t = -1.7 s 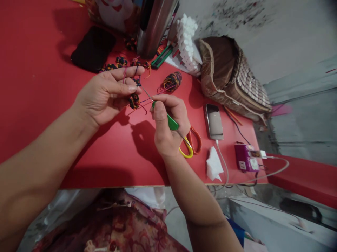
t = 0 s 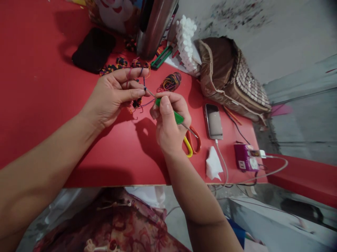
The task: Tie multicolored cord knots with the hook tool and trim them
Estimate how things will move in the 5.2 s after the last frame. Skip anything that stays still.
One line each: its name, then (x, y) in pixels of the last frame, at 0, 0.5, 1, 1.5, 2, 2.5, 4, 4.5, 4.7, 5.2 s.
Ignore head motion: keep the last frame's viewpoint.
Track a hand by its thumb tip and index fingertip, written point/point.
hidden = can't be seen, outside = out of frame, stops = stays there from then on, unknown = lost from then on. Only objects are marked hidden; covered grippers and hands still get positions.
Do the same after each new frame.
green-handled crochet hook: (171, 113) (162, 115) (161, 114) (163, 116) (162, 117) (168, 112) (165, 116) (165, 117) (167, 117) (173, 111)
multicolored knotted cord piece: (137, 101) (143, 105) (142, 107) (135, 100) (130, 100) (135, 101) (141, 105) (130, 99) (129, 101) (145, 105)
left hand: (157, 91)/(145, 71) (163, 92)/(148, 73) (163, 92)/(149, 73) (144, 88)/(141, 68) (134, 90)/(134, 72) (148, 92)/(140, 73) (153, 90)/(146, 72) (143, 89)/(139, 72) (140, 91)/(138, 75) (155, 94)/(147, 79)
right hand: (163, 99)/(154, 97) (154, 100)/(150, 95) (153, 99)/(149, 96) (155, 104)/(147, 98) (154, 105)/(145, 103) (160, 98)/(153, 98) (157, 102)/(151, 95) (156, 104)/(148, 101) (157, 104)/(148, 102) (165, 99)/(159, 96)

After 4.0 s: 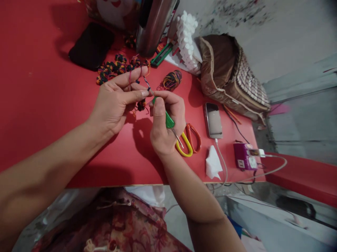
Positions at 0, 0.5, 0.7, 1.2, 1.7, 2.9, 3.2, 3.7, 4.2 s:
green-handled crochet hook: (165, 115) (166, 116) (168, 116) (174, 110) (171, 100) (170, 101) (168, 103) (170, 107) (168, 112)
multicolored knotted cord piece: (141, 104) (130, 97) (129, 99) (145, 103) (146, 104) (140, 100) (140, 101) (141, 104) (142, 106)
left hand: (154, 88)/(146, 69) (143, 87)/(139, 69) (140, 89)/(138, 72) (155, 91)/(148, 76) (157, 103)/(156, 69) (150, 89)/(149, 73) (152, 92)/(147, 71) (161, 93)/(149, 63) (158, 95)/(147, 69)
right hand: (158, 100)/(151, 93) (157, 102)/(148, 100) (158, 103)/(149, 100) (166, 97)/(159, 94) (168, 87)/(159, 89) (167, 83)/(158, 89) (160, 88)/(156, 91) (159, 89)/(156, 93) (158, 94)/(155, 92)

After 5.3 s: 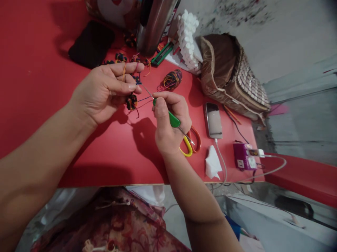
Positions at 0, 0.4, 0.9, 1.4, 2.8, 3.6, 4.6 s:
multicolored knotted cord piece: (132, 99) (130, 102) (140, 104) (140, 100) (138, 102) (140, 106) (136, 101)
left hand: (143, 89)/(137, 59) (136, 89)/(137, 73) (157, 94)/(148, 75) (155, 88)/(145, 74) (157, 91)/(148, 66) (161, 92)/(150, 69) (143, 86)/(138, 66)
right hand: (157, 98)/(152, 96) (158, 101)/(150, 98) (164, 94)/(158, 94) (164, 93)/(158, 94) (161, 93)/(156, 92) (151, 94)/(149, 93) (159, 103)/(151, 97)

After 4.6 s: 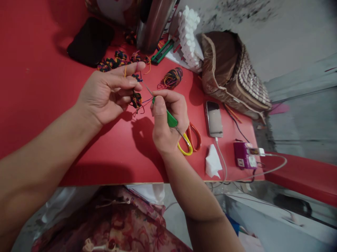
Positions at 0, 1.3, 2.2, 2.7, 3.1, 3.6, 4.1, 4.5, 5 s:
left hand: (143, 83)/(138, 63) (159, 82)/(148, 69) (154, 86)/(146, 68) (137, 82)/(134, 65) (143, 87)/(139, 72) (154, 81)/(145, 72) (158, 88)/(151, 67) (155, 87)/(148, 71) (151, 89)/(149, 72)
right hand: (159, 101)/(151, 95) (164, 95)/(155, 93) (154, 99)/(150, 91) (155, 101)/(146, 97) (159, 99)/(150, 95) (162, 93)/(154, 95) (160, 92)/(153, 92) (152, 96)/(148, 91) (151, 97)/(146, 91)

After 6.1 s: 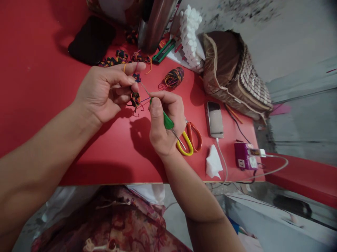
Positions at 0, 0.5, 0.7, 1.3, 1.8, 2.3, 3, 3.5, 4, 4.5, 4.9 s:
green-handled crochet hook: (163, 115) (165, 115) (170, 112) (172, 110) (168, 109) (165, 112) (166, 113) (171, 110) (170, 110) (163, 111) (166, 112)
multicolored knotted cord piece: (135, 98) (134, 100) (137, 100) (140, 98) (141, 106) (138, 101) (132, 99) (139, 104) (136, 101) (143, 108) (137, 102)
left hand: (139, 84)/(141, 67) (135, 82)/(137, 69) (150, 89)/(147, 71) (161, 81)/(149, 71) (163, 90)/(153, 71) (157, 87)/(145, 67) (135, 84)/(135, 66) (159, 88)/(150, 74) (152, 88)/(146, 73) (152, 91)/(146, 79) (147, 87)/(143, 71)
right hand: (153, 101)/(148, 95) (156, 100)/(148, 95) (162, 96)/(154, 93) (164, 94)/(157, 94) (160, 92)/(155, 92) (158, 97)/(151, 91) (159, 97)/(150, 97) (163, 92)/(156, 93) (164, 93)/(156, 94) (158, 95)/(153, 91) (160, 96)/(152, 94)

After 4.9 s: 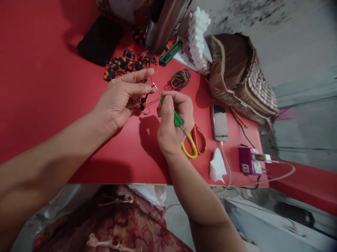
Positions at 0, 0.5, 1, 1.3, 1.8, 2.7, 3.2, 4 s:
green-handled crochet hook: (173, 113) (178, 113) (178, 114) (180, 112) (180, 110) (180, 107) (176, 104) (172, 86)
multicolored knotted cord piece: (143, 102) (139, 101) (139, 102) (143, 105) (146, 106) (150, 109) (150, 108) (142, 105)
left hand: (155, 88)/(151, 72) (144, 91)/(152, 79) (142, 93)/(149, 82) (150, 95)/(154, 80) (170, 92)/(157, 79) (163, 98)/(161, 87) (165, 90)/(158, 88) (154, 79)/(146, 81)
right hand: (169, 97)/(160, 95) (169, 98)/(160, 99) (167, 99)/(161, 101) (170, 94)/(164, 98) (174, 92)/(168, 95) (177, 87)/(167, 93) (169, 86)/(163, 93) (140, 102)/(147, 98)

